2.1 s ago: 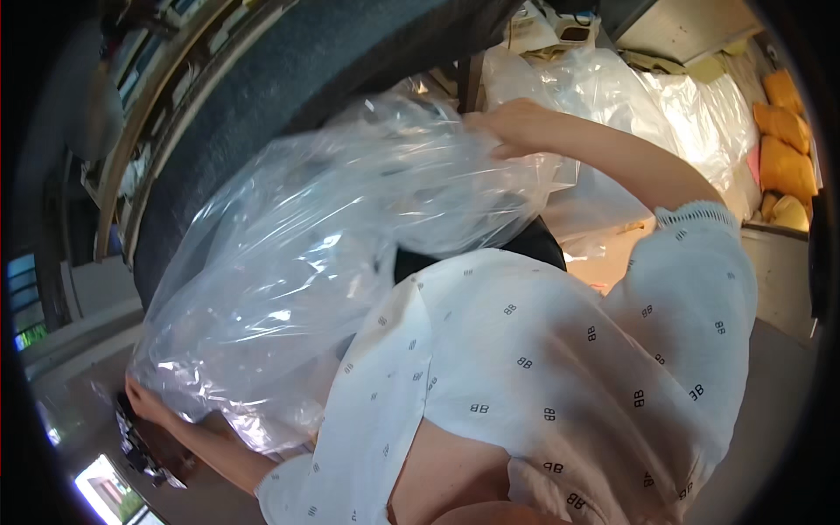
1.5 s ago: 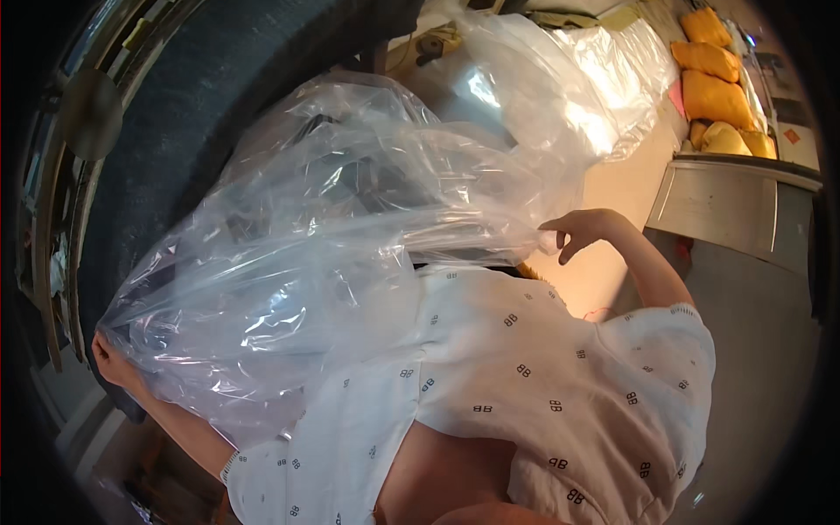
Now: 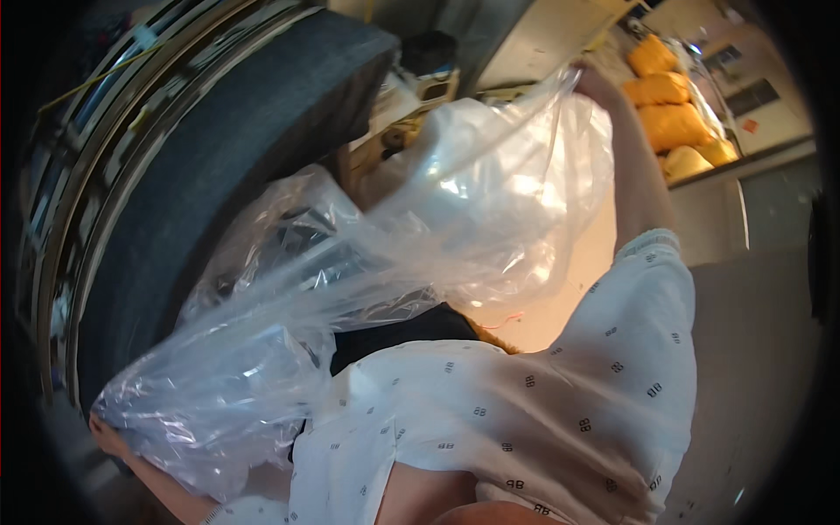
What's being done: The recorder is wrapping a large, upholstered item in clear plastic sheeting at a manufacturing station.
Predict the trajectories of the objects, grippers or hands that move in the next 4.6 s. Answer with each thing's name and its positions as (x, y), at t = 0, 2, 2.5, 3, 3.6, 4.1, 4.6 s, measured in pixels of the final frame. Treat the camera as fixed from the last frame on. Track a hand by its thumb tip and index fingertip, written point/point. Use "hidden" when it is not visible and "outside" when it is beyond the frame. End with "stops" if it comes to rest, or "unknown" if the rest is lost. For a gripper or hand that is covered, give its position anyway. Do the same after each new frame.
large clear plastic cover: (322, 276) (232, 306) (278, 239) (264, 236) (262, 262) (253, 274) (196, 296)
left hand: (91, 408)/(89, 408) (83, 365)/(85, 361) (79, 367)/(83, 365) (86, 402)/(84, 402) (103, 448)/(102, 449) (109, 480)/(106, 477) (106, 490)/(102, 484)
right hand: (573, 83)/(569, 76) (564, 15)/(555, 4) (495, 99)/(494, 87) outside (322, 49)/(315, 35) (308, 63)/(315, 61) outside

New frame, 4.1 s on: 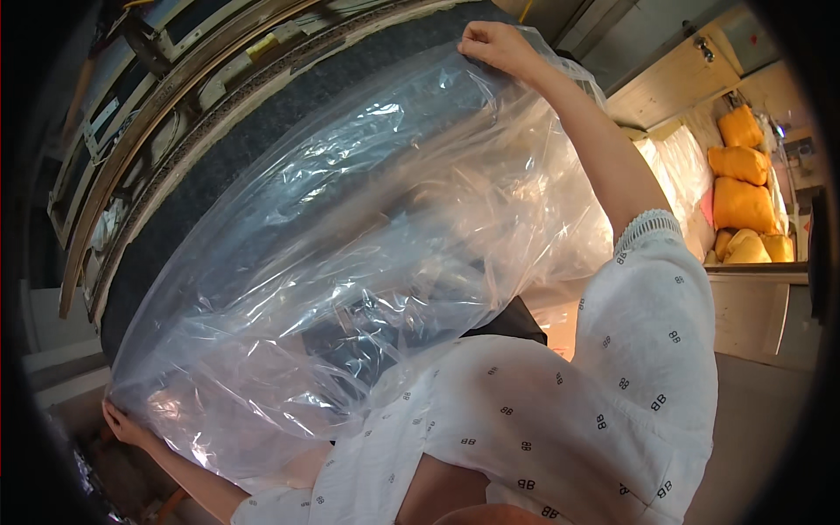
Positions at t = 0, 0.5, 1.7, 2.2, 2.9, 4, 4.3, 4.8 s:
large clear plastic cover: (354, 249) (292, 262) (260, 272) (288, 234) (389, 208) (306, 275) (296, 273) (291, 282)
left hand: (108, 405)/(104, 400) (101, 415)/(98, 407) (87, 310)/(93, 308) (91, 314)/(91, 314) (329, 62)/(310, 44) (116, 326)/(118, 331) (111, 316)/(111, 321) (111, 293)/(109, 298)
right hand: (463, 47)/(469, 47) outside outside outside (479, 28)/(467, 28) (399, 71)/(417, 46) (469, 82)/(459, 69) (471, 248)/(461, 228)

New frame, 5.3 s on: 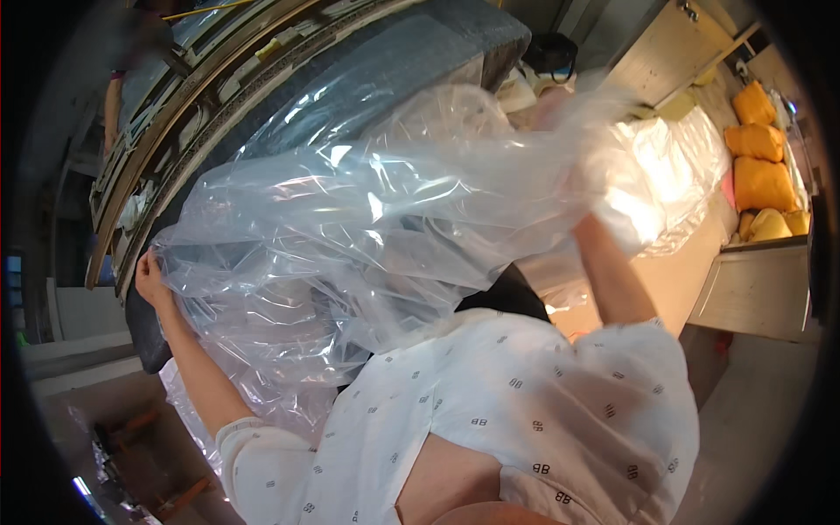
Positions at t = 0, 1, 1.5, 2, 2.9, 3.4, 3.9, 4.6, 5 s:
large clear plastic cover: (361, 230) (334, 218) (343, 208) (332, 230) (301, 225) (299, 216) (283, 221) (250, 249) (267, 277)
left hand: (152, 251)/(154, 252) (142, 320)/(142, 320) (141, 323)/(141, 322) (138, 361)/(134, 358) (126, 295)/(126, 295) (126, 261)/(127, 262) (127, 262)/(129, 267) (106, 316)/(107, 312) (129, 360)/(127, 351)
right hand: (565, 146)/(585, 122) (446, 59)/(445, 35) (436, 45)/(449, 42) (408, 47)/(418, 44) outside outside outside (442, 24)/(444, 21) (469, 40)/(471, 13)

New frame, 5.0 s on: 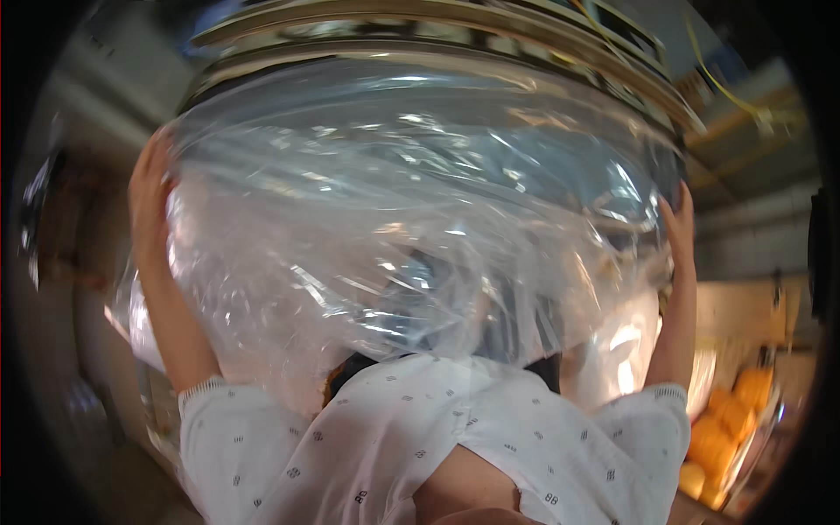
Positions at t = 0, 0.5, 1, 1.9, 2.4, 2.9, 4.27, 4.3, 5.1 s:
large clear plastic cover: (413, 230) (489, 225) (582, 245) (746, 312) (598, 286) (373, 256) (176, 320) (169, 330) (260, 350)
left hand: (158, 153)/(161, 140) (198, 225)/(201, 222) (208, 50)/(213, 42) (687, 194)/(676, 192) (624, 168)/(637, 156) (228, 229)/(224, 229) (127, 419)/(130, 419) (124, 440)/(126, 439) (308, 251)/(291, 229)
right hand: (662, 199)/(676, 181) (662, 261)/(666, 246) (673, 190)/(674, 182) (685, 261)/(677, 241) (654, 284)/(648, 283) (594, 316)/(599, 288) (321, 280)/(302, 249) (405, 191)/(371, 168) (581, 142)/(574, 127)

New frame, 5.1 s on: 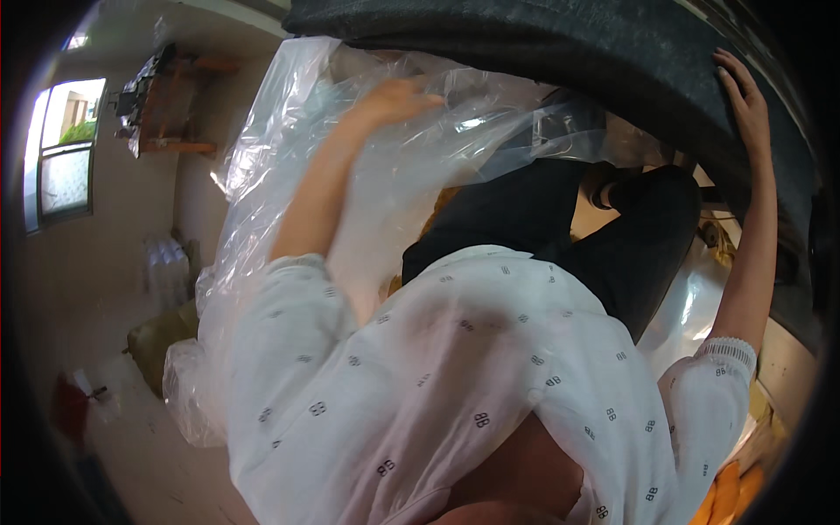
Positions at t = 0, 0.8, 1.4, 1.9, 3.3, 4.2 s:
large clear plastic cover: (348, 184) (229, 315) stops
clear plastic sheet: hidden hidden (682, 320) (684, 325) (737, 411) (640, 123)
left hand: (425, 102)/(412, 84) (383, 260)/(377, 248) (336, 106)/(335, 110) outside (715, 297)/(736, 270) outside
right hand: (724, 74)/(717, 56) (783, 144)/(784, 134) (725, 325)/(723, 321) (704, 286)/(700, 299) (809, 299)/(809, 293) (799, 191)/(808, 184)

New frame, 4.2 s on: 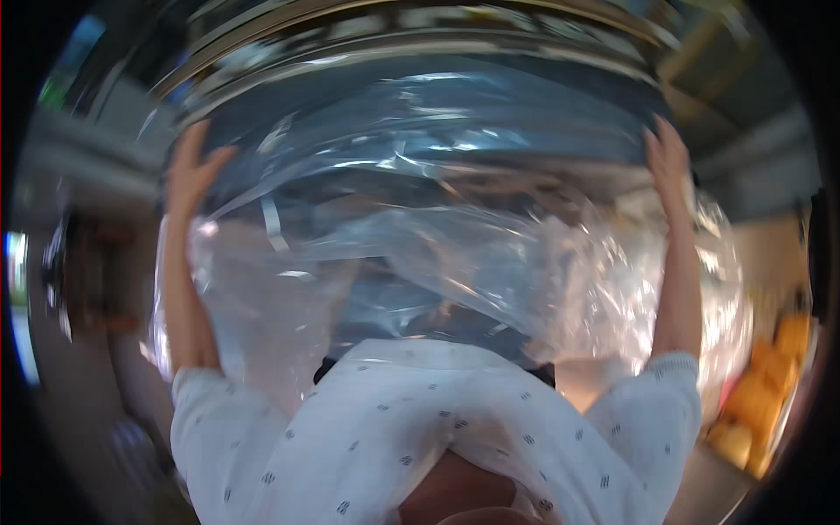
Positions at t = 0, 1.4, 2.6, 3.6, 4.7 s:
clear plastic sheet: (440, 210) (369, 196) (426, 152) (238, 251) (238, 251)
translucent plastic sheet: (217, 295) (217, 295) (216, 297) (196, 347) (313, 234)
left hand: (216, 153)/(200, 125) (204, 149)/(187, 139) (194, 270)/(196, 269) (297, 369)/(297, 353) (372, 481)/(387, 486)
right hand: (650, 136)/(658, 121) (614, 96)/(613, 83) (624, 92)/(623, 76) (214, 265)/(216, 256) (384, 253)/(357, 250)

